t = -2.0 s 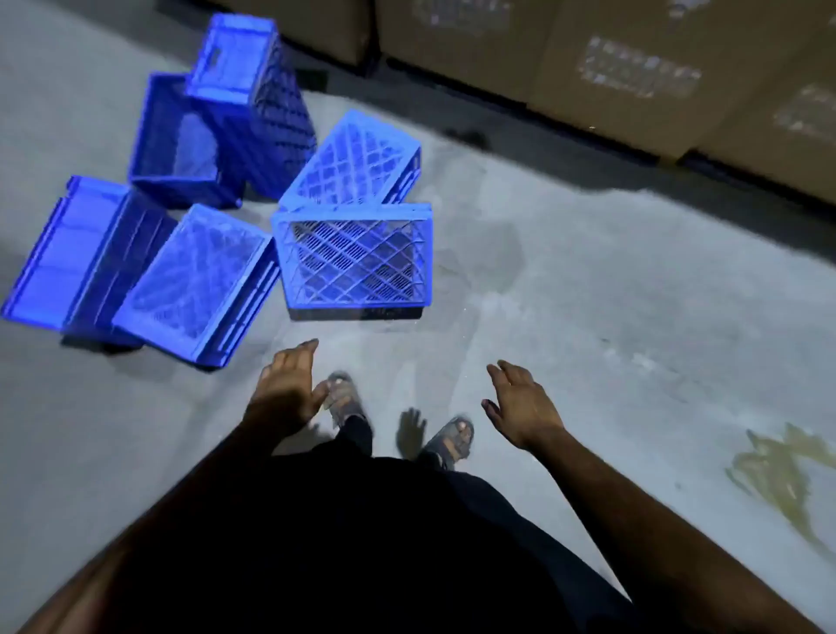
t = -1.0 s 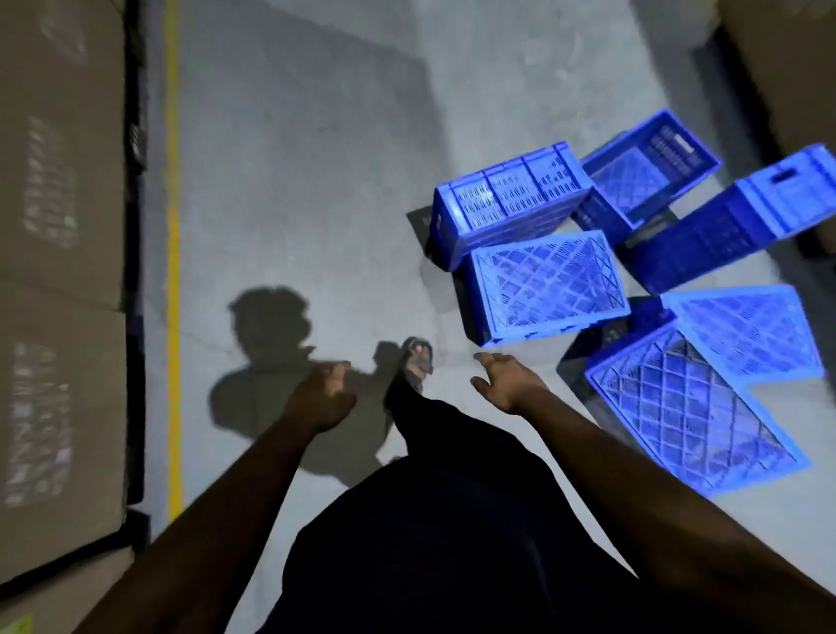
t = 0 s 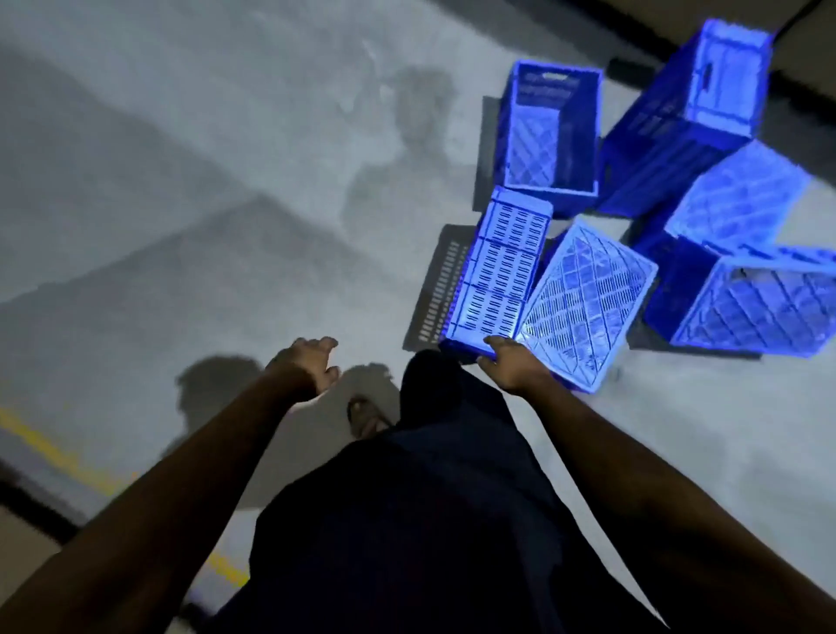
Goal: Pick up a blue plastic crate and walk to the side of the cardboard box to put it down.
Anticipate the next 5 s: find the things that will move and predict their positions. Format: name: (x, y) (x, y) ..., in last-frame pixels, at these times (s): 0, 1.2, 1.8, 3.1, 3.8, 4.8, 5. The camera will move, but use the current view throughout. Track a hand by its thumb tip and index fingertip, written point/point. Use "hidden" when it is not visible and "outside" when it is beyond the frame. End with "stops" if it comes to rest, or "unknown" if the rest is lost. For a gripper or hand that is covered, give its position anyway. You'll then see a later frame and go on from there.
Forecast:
blue plastic crate with solid bottom: (499, 272) (504, 267) (436, 282) (436, 309) (437, 302) (419, 257) (396, 259)
left hand: (338, 368)/(330, 343) (434, 233)/(451, 228) (423, 225)/(443, 223) (413, 301)/(435, 303) (428, 263)/(450, 259) (495, 143)/(462, 170) (498, 127)/(453, 156)
right hand: (477, 359)/(491, 344) (468, 271)/(481, 264) (451, 314)/(456, 322) (446, 359)/(462, 357) (404, 362)/(423, 374) (406, 386)/(386, 349) (378, 408)/(349, 367)

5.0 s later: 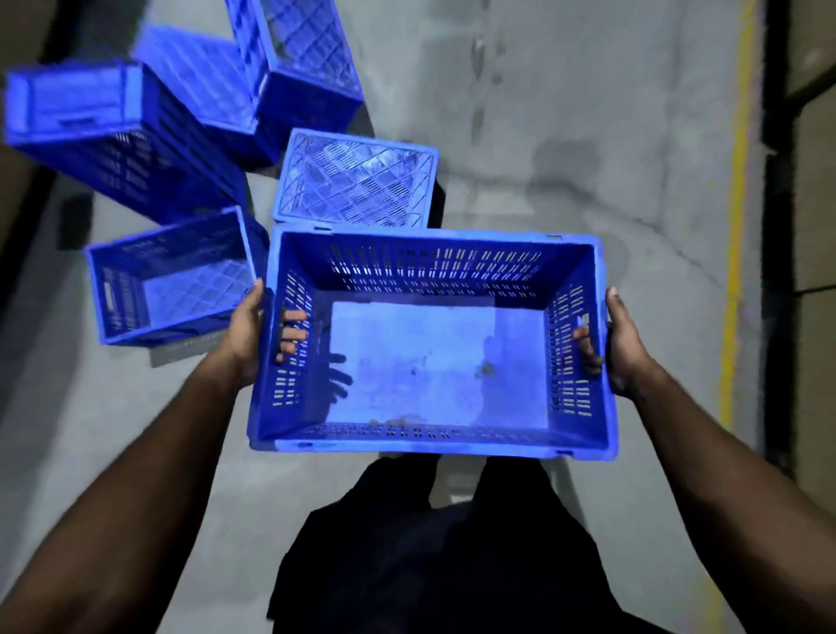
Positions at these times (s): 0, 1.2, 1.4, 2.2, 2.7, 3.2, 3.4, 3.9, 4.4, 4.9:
blue plastic crate with solid bottom: (434, 344) (681, 157) (693, 46) outside outside outside outside outside outside outside
left hand: (260, 276)/(303, 321) outside outside outside outside outside outside outside outside outside
right hand: (613, 286)/(579, 336) outside outside outside outside outside outside outside outside outside

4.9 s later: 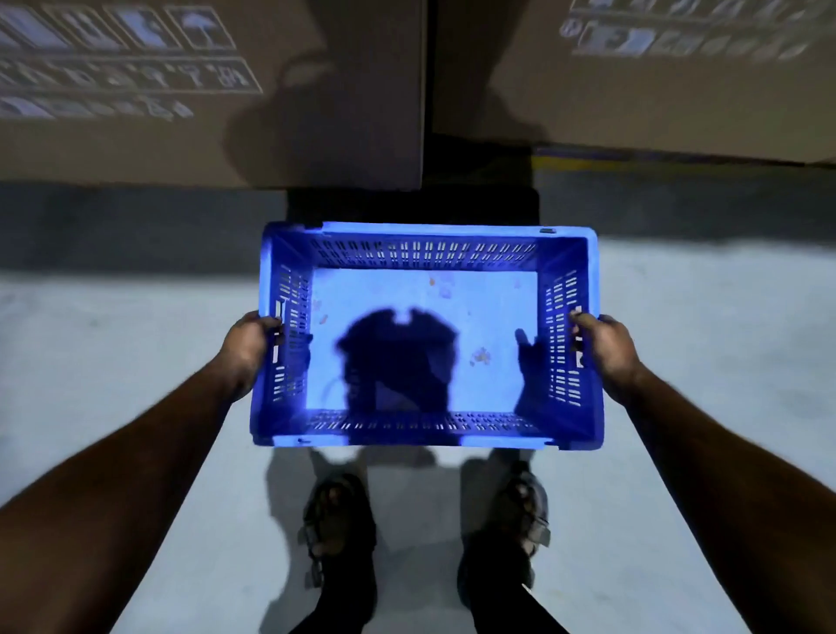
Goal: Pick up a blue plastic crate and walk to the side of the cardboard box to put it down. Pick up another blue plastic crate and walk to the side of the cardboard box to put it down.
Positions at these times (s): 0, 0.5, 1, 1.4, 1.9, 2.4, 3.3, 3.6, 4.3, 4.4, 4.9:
blue plastic crate with solid bottom: (428, 337) (427, 319) (427, 319) (427, 319) (427, 319) (427, 319) (427, 319) (427, 319) hidden hidden hidden
left hand: (277, 330)/(285, 323) (232, 370)/(250, 356) unknown
right hand: (568, 314)/(570, 326) (627, 354)/(615, 348) unknown

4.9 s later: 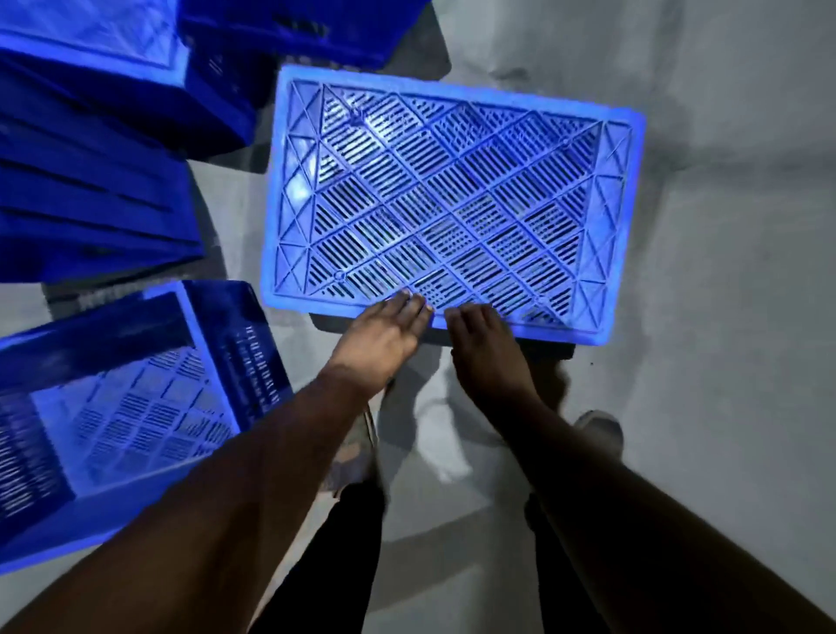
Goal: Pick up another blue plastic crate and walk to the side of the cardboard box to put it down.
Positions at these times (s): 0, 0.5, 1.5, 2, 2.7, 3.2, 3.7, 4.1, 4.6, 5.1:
blue plastic crate with lattice bottom: (451, 203) (469, 232) (519, 381) (528, 321) (488, 300) (490, 300) (551, 324) hidden hidden hidden
left hand: (404, 340)/(415, 324) (438, 317)/(449, 291) (506, 450)/(497, 386) (464, 348)/(488, 320) (448, 228)/(477, 181) (362, 301)/(331, 297) (258, 197)/(319, 252) unknown
right hand: (461, 349)/(456, 320) (511, 312)/(501, 291) (571, 446)/(571, 411) (620, 342)/(604, 323) (551, 221)/(538, 173) (663, 295)/(680, 295) outside unknown

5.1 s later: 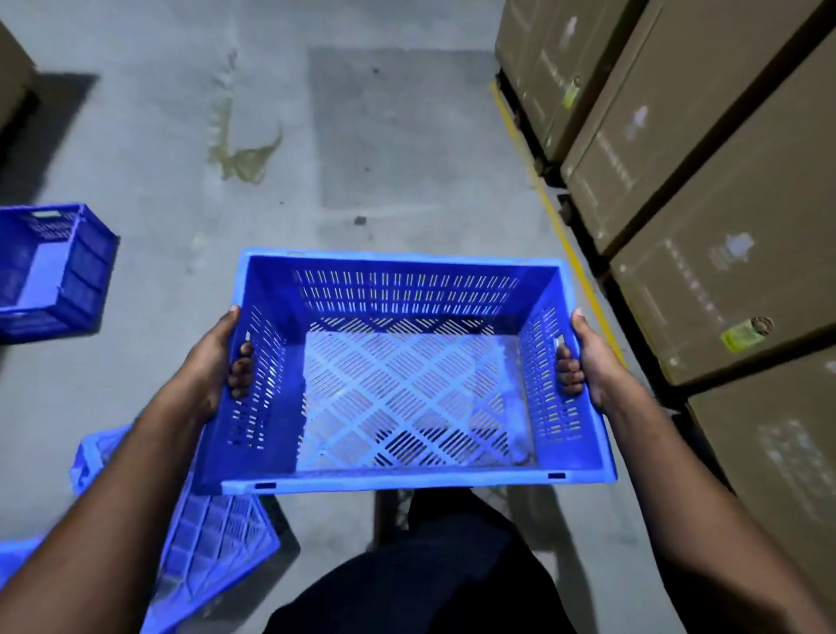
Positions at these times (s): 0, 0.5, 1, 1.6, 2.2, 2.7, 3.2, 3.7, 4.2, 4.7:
blue plastic crate with lattice bottom: (406, 375) (284, 128) (90, 56) outside outside outside outside outside outside outside
left hand: (240, 308)/(242, 354) (152, 131)/(167, 161) outside outside outside outside (6, 248)/outside (5, 243)/outside (5, 259)/outside (7, 250)/outside
right hand: (574, 308)/(569, 355) (398, 96)/(402, 125) (173, 13)/(188, 35) outside outside outside (31, 189)/(5, 187) (39, 197)/(13, 194) (22, 193)/outside (24, 192)/outside

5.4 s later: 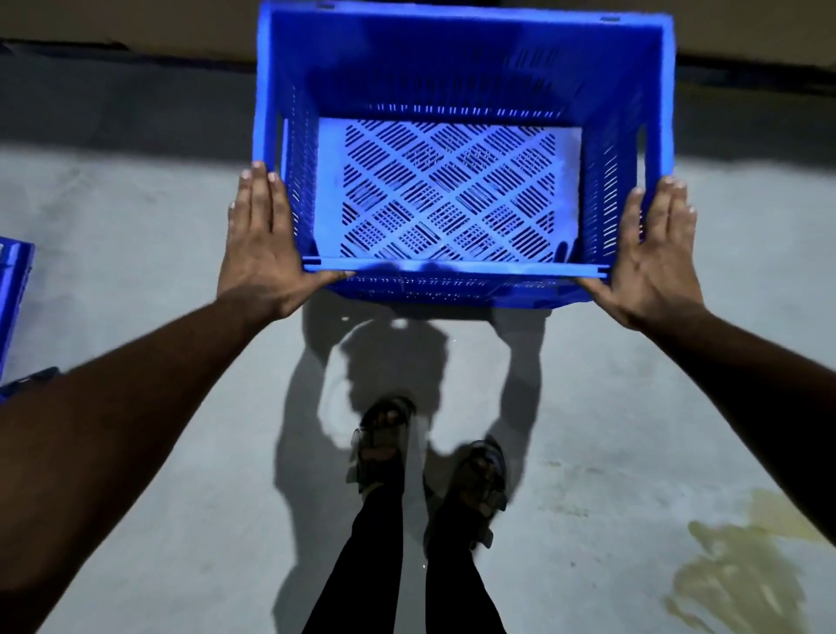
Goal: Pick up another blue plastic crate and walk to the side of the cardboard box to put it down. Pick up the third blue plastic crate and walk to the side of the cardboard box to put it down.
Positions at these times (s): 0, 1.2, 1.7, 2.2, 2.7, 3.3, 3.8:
blue plastic crate with lattice bottom: (462, 157) (483, 142) (475, 144) (473, 144) stops
left hand: (352, 270)/(271, 176) (367, 241)/(293, 147) (360, 245)/(292, 151) (353, 246)/(292, 157) (278, 428)/(245, 294) outside unknown
right hand: (569, 268)/(639, 195) (586, 259)/(667, 195) (581, 259)/(668, 194) (581, 264)/(669, 197) (637, 461)/(675, 354) outside outside

